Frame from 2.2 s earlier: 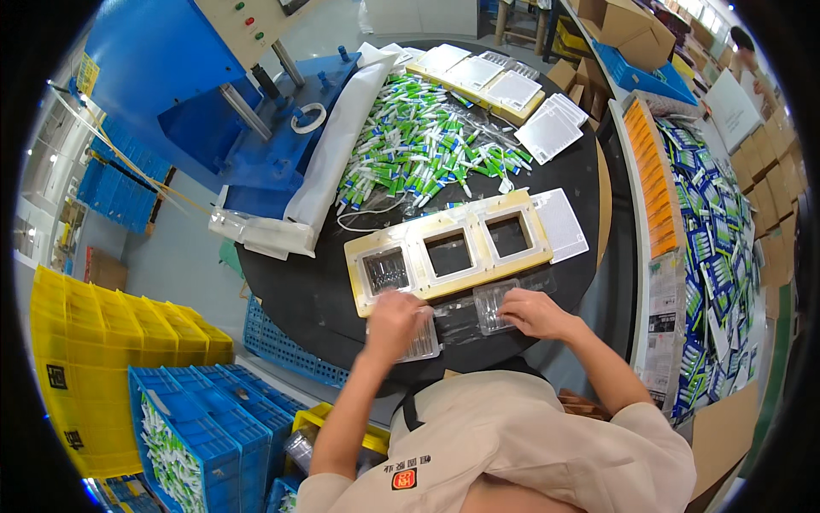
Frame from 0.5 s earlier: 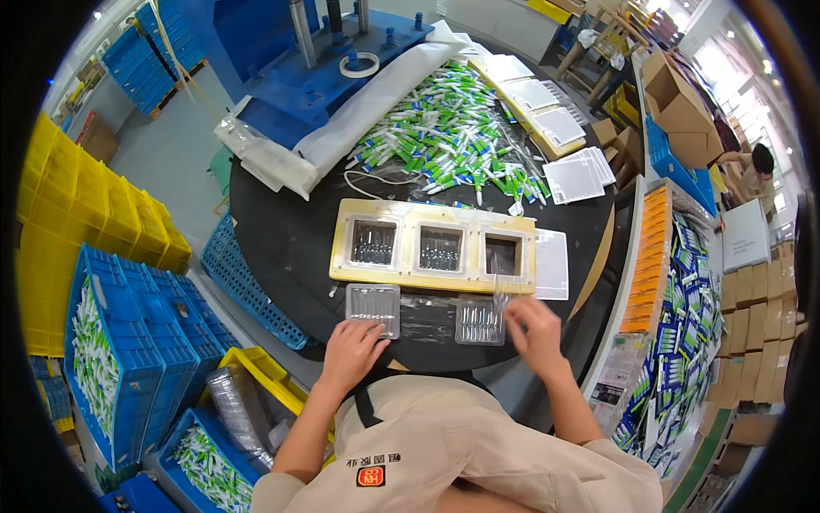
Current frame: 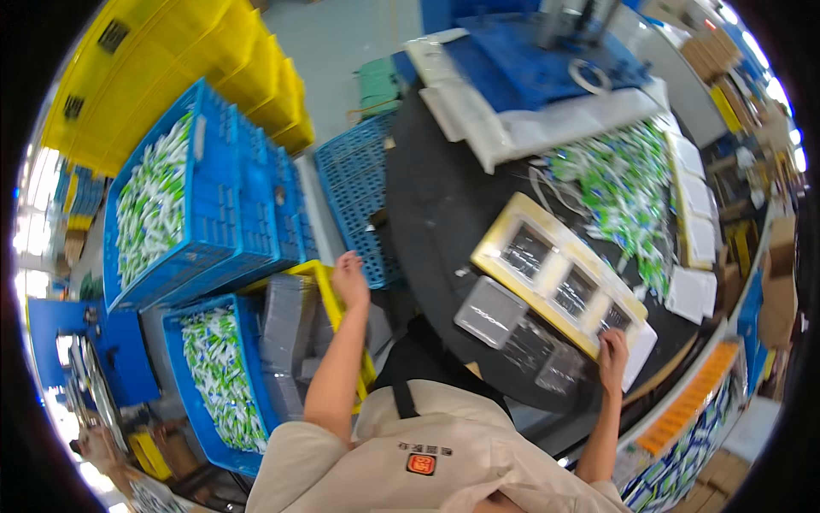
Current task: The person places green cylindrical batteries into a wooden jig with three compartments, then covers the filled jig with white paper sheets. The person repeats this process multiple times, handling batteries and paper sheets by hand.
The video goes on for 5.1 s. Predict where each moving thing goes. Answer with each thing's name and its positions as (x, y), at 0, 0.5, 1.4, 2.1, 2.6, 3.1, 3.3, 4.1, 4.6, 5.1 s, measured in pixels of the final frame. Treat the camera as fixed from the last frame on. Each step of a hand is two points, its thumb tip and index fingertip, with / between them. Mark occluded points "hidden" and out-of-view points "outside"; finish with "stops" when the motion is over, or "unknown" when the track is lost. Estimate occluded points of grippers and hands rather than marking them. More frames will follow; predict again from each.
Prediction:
green and white tube: hidden hidden hidden hidden hidden hidden hidden (555, 192) (530, 229) (529, 224)
green and white tube: hidden hidden hidden hidden hidden hidden hidden (588, 247) (584, 242) (521, 241)
left hand: (349, 257)/(352, 252) (410, 232)/(378, 239) (413, 238)/(384, 241) (394, 261)/(383, 263) (369, 262)/(366, 260) (92, 403)/(52, 259) (577, 160)/(582, 150) (523, 207)/(527, 195) (510, 267)/(513, 250) (497, 265)/(510, 244)
right hand: (602, 342)/(602, 339) (641, 389)/(640, 384) (621, 381)/(620, 372) (610, 352)/(607, 346) (593, 282)/(589, 268) unknown

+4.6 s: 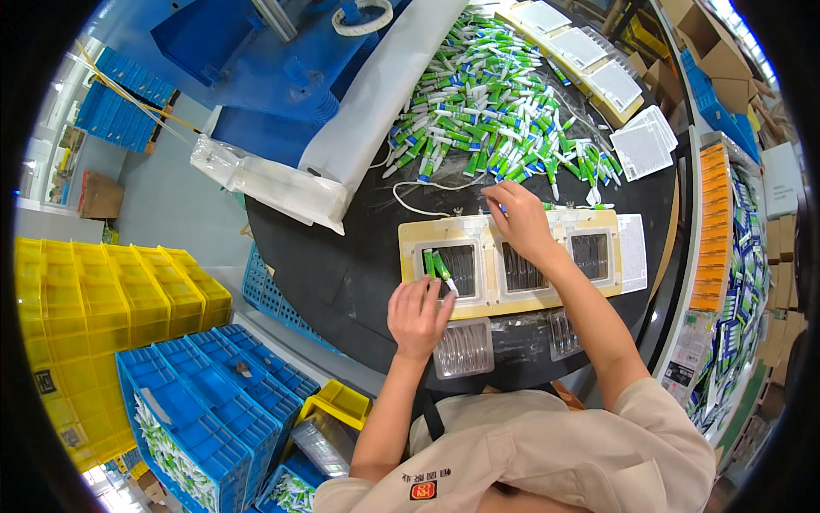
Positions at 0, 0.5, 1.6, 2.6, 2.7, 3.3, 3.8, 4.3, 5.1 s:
green and white tube: (500, 208) (441, 258) (448, 270) (457, 268) stops
green and white tube: hidden hidden (410, 262) (428, 262) stops
left hand: (449, 291)/(437, 278) (438, 296)/(433, 270) (408, 263)/(406, 250) (458, 290)/(453, 271) (456, 289)/(453, 270) (452, 291)/(440, 259) (456, 297)/(449, 259) (456, 297)/(452, 262) (454, 299)/(454, 268)
right hand: (490, 206)/(487, 199) (440, 280)/(440, 265) (461, 288)/(459, 281) (490, 289)/(485, 274) (487, 293)/(478, 276) (467, 281)/(470, 266) (463, 280)/(476, 259) (486, 284)/(484, 271) (463, 273)/(476, 259)

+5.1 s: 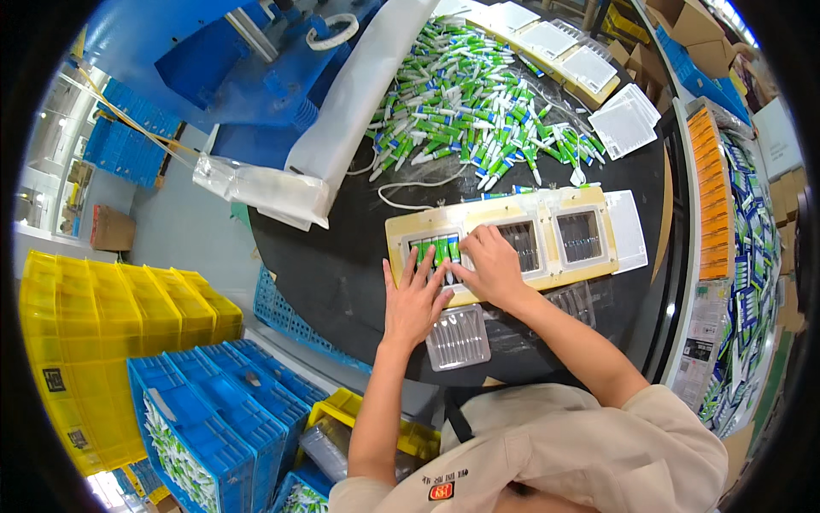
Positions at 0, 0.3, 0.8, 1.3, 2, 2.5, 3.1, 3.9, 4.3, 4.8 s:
green and white tube: hidden hidden hidden hidden (500, 175) (532, 217) (516, 229) stops
green and white tube: hidden hidden hidden hidden hidden hidden (520, 251) (520, 225) (529, 226) (529, 226)
green and white tube: hidden hidden hidden hidden hidden hidden (505, 177) (530, 227) (537, 227) (537, 227)
green and white tube: hidden hidden hidden hidden hidden hidden hidden hidden (508, 170) (547, 240)
left hand: (448, 292)/(446, 261) (447, 290)/(446, 260) (445, 290)/(444, 261) (445, 290)/(445, 261) (448, 237)/(441, 213) (485, 168)/(475, 163) (479, 273)/(491, 254) (501, 282)/(500, 258) (488, 191)/(486, 178) (503, 174)/(500, 168)
right hand: (453, 264)/(465, 249) (452, 257)/(472, 242) (452, 250)/(474, 234) (472, 246)/(479, 228) (508, 184)/(504, 178) (528, 237)/(530, 227) (496, 191)/(500, 188) (509, 258)/(513, 248) (510, 182)/(509, 176) (532, 258)/(536, 244)

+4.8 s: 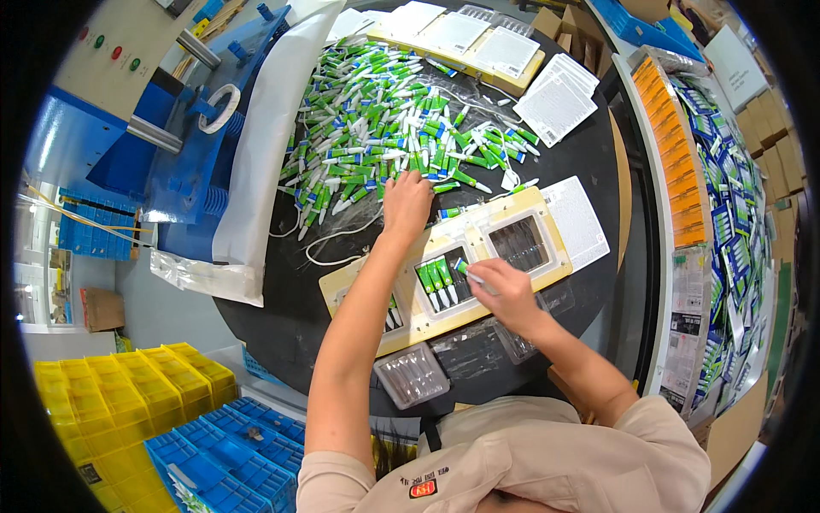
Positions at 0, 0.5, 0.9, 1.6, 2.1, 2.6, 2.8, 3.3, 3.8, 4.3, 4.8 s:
green and white tube: hidden (432, 266) (463, 262) (460, 263) (461, 260) (463, 266) (462, 265) (474, 262) (460, 262) stops
green and white tube: (519, 189) (516, 194) (514, 198) (500, 244) (505, 251) stops
left hand: (432, 195)/(428, 189) (431, 282)/(428, 270) (468, 292)/(471, 274) (483, 291)/(462, 273) (469, 304)/(457, 276) (465, 314)/(450, 278) (463, 314)/(452, 277) unknown
right hand: (471, 282)/(471, 269) (469, 197)/(479, 189) (516, 207)/(514, 197) (504, 255)/(506, 243) (465, 277)/(461, 261) (468, 284)/(470, 263) (466, 283)/(471, 262) (488, 278)/(482, 258) (469, 295)/(462, 272) (470, 290)/(460, 268) (466, 288)/(459, 269)

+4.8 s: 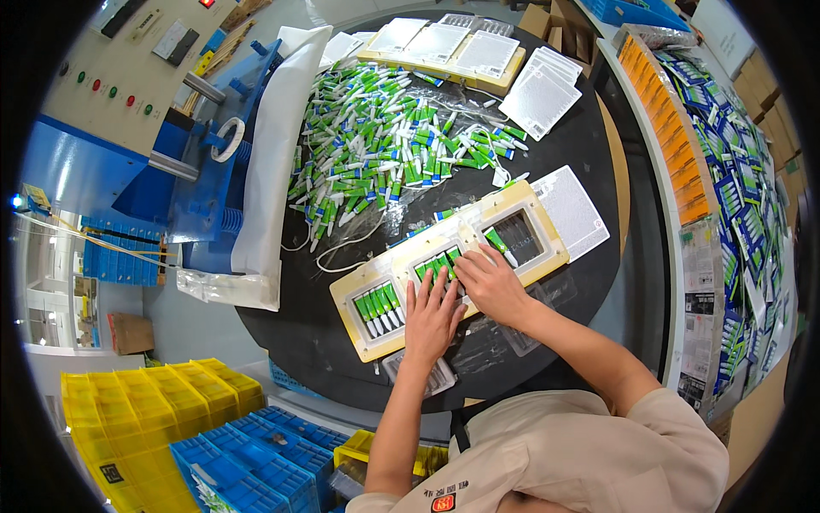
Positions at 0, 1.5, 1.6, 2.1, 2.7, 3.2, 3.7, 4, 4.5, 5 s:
green and white tube: hidden hidden (469, 162) (515, 221) stops
green and white tube: hidden hidden hidden hidden (486, 157) (530, 221) stops
green and white tube: hidden hidden hidden hidden hidden hidden (456, 227) (520, 234) (522, 223) (524, 230)
left hand: (463, 306)/(454, 279) (446, 174)/(447, 167) (447, 184)/(444, 182) (508, 259)/(505, 250) (519, 268)/(506, 245) (448, 182)/(436, 180) (454, 227)/(454, 222) (516, 253)/(518, 237) (536, 254)/(532, 236) (533, 277)/(519, 249)
right hand: (468, 285)/(459, 267) (467, 153)/(469, 152) (475, 156)/(474, 155) (526, 254)/(514, 244) (484, 175)/(495, 170) (538, 246)/(532, 232) (512, 182)/(516, 175) (494, 156)/(501, 153) (564, 218)/(562, 212) (585, 242)/(569, 220)

